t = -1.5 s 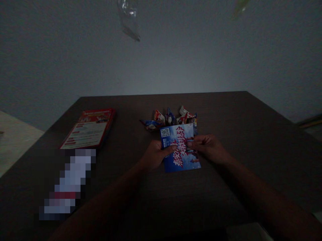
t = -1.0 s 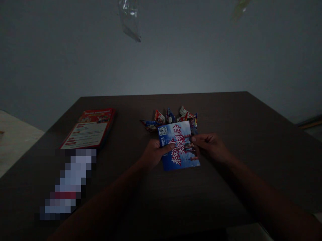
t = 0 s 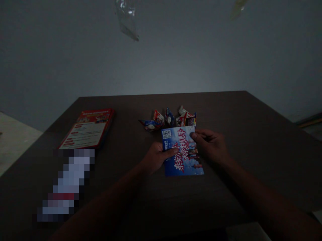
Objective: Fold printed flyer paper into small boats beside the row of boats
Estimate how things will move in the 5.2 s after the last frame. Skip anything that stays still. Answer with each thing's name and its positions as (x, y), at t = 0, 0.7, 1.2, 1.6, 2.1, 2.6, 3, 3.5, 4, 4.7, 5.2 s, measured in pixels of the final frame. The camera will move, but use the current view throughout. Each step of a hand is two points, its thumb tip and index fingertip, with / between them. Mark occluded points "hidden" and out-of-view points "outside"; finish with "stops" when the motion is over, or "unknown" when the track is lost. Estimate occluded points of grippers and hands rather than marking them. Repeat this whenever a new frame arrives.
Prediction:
blue printed flyer paper: (182, 151) (173, 139) (175, 140) (173, 138) (175, 140) (182, 141) (183, 144) (182, 147) (179, 140) (183, 134) (183, 135)
left hand: (179, 151)/(180, 150) (172, 141)/(169, 146) (172, 143)/(171, 147) (171, 140)/(168, 148) (172, 141)/(171, 142) (166, 141)/(168, 135) (176, 156)/(178, 137) (181, 166)/(185, 144) (177, 152)/(179, 154) (173, 145)/(175, 154) (158, 135)/(164, 139)
right hand: (192, 136)/(189, 135) (191, 139)/(185, 133) (188, 138)/(185, 139) (188, 140)/(185, 140) (192, 141)/(188, 132) (193, 142)/(190, 138) (192, 145)/(190, 138) (192, 151)/(188, 143) (190, 150)/(188, 148) (198, 138)/(193, 148) (198, 137)/(194, 143)

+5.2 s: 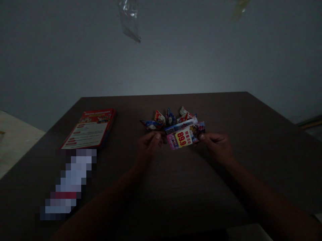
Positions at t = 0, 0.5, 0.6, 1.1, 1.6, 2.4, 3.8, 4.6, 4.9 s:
blue printed flyer paper: (184, 135) (175, 157) (174, 158) (176, 162) (179, 159) stops
left hand: (159, 135)/(165, 139) (174, 144)/(175, 140) (175, 145)/(177, 141) (175, 145)/(176, 146) (173, 146)/(174, 140) (179, 159)/(179, 156) (178, 160)/(182, 157) (178, 159)/(180, 158) (187, 173)/(184, 153)
right hand: (199, 136)/(195, 143) (188, 155)/(187, 160) (187, 157)/(187, 162) (190, 158)/(187, 161) (184, 151)/(178, 149) (185, 154)/(183, 154) (184, 157)/(183, 146) (180, 137)/(183, 138) (182, 135)/(185, 139)

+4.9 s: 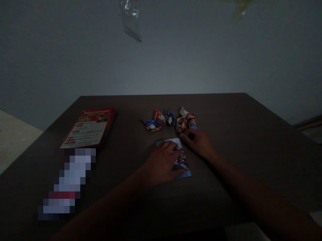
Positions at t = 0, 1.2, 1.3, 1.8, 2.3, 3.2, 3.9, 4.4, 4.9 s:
blue printed flyer paper: (178, 160) (176, 151) (177, 154) stops
left hand: (187, 172)/(184, 153) (172, 143)/(173, 141) (174, 146)/(174, 142) (176, 145)/(173, 145) (175, 143)/(178, 142) (174, 143)/(177, 142) (174, 143)/(178, 143) (174, 143)/(177, 144) (174, 143)/(176, 145)
right hand: (182, 135)/(185, 139) (189, 147)/(187, 150) (190, 148)/(188, 152) (190, 145)/(190, 147) (187, 145)/(185, 138) (188, 143)/(186, 140) (189, 142)/(185, 140) (190, 141)/(186, 144) (190, 141)/(188, 142)

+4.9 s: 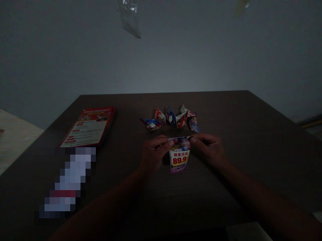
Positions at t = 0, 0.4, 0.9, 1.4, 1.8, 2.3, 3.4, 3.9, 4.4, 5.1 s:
blue printed flyer paper: (180, 154) (179, 154) (178, 154) (177, 154) (179, 158) (179, 168) (181, 165) (176, 155) (174, 152) (174, 150)
left hand: (174, 143)/(177, 144) (173, 143)/(177, 143) (172, 141)/(175, 142) (170, 140)/(173, 141) (174, 141)/(173, 139) (182, 145)/(180, 149) (180, 141)/(178, 147) (173, 136)/(172, 140) (166, 133)/(166, 136) (166, 132)/(166, 136)
right hand: (190, 140)/(188, 141) (190, 140)/(188, 142) (190, 141)/(187, 142) (187, 141)/(184, 144) (186, 141)/(186, 147) (180, 150)/(182, 155) (180, 147)/(183, 152) (181, 148)/(183, 152) (183, 147)/(187, 152) (185, 144)/(191, 152)

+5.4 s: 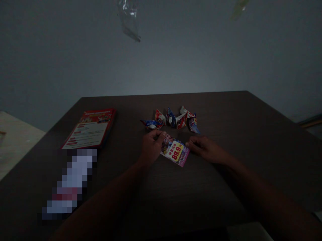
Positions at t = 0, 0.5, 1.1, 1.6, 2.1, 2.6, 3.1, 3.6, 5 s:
blue printed flyer paper: (175, 150) (178, 148) (185, 146) (183, 143) (185, 146) (183, 144) (181, 142) (180, 142) (178, 139)
left hand: (167, 133)/(167, 137) (165, 134)/(165, 137) (166, 139)/(168, 138) (167, 136)/(167, 140) (172, 143)/(171, 140) (172, 144)/(172, 144) (170, 144)/(166, 147) stops
right hand: (186, 145)/(194, 151) (190, 137)/(195, 148) (190, 136)/(193, 140) (189, 137)/(192, 141) (191, 139)/(193, 140) (191, 133)/(193, 142) (198, 136)/(197, 137) (183, 162)/(177, 152) (182, 160)/(179, 158)

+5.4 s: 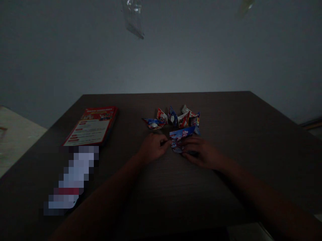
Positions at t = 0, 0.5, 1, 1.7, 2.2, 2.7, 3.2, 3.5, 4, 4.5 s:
left hand: (171, 142)/(168, 146) (168, 151)/(171, 150) (168, 148)/(172, 145) (172, 147)/(169, 148) (172, 145)/(168, 147) (179, 153)/(179, 149) (186, 159)/(185, 147) (186, 159)/(184, 147) (186, 160)/(181, 147) (186, 160)/(181, 147)
right hand: (185, 155)/(182, 155) (185, 155)/(182, 155) (186, 152)/(184, 153) (187, 150)/(188, 154) (187, 146)/(188, 149) (188, 143)/(189, 147) (188, 141)/(190, 147) stops

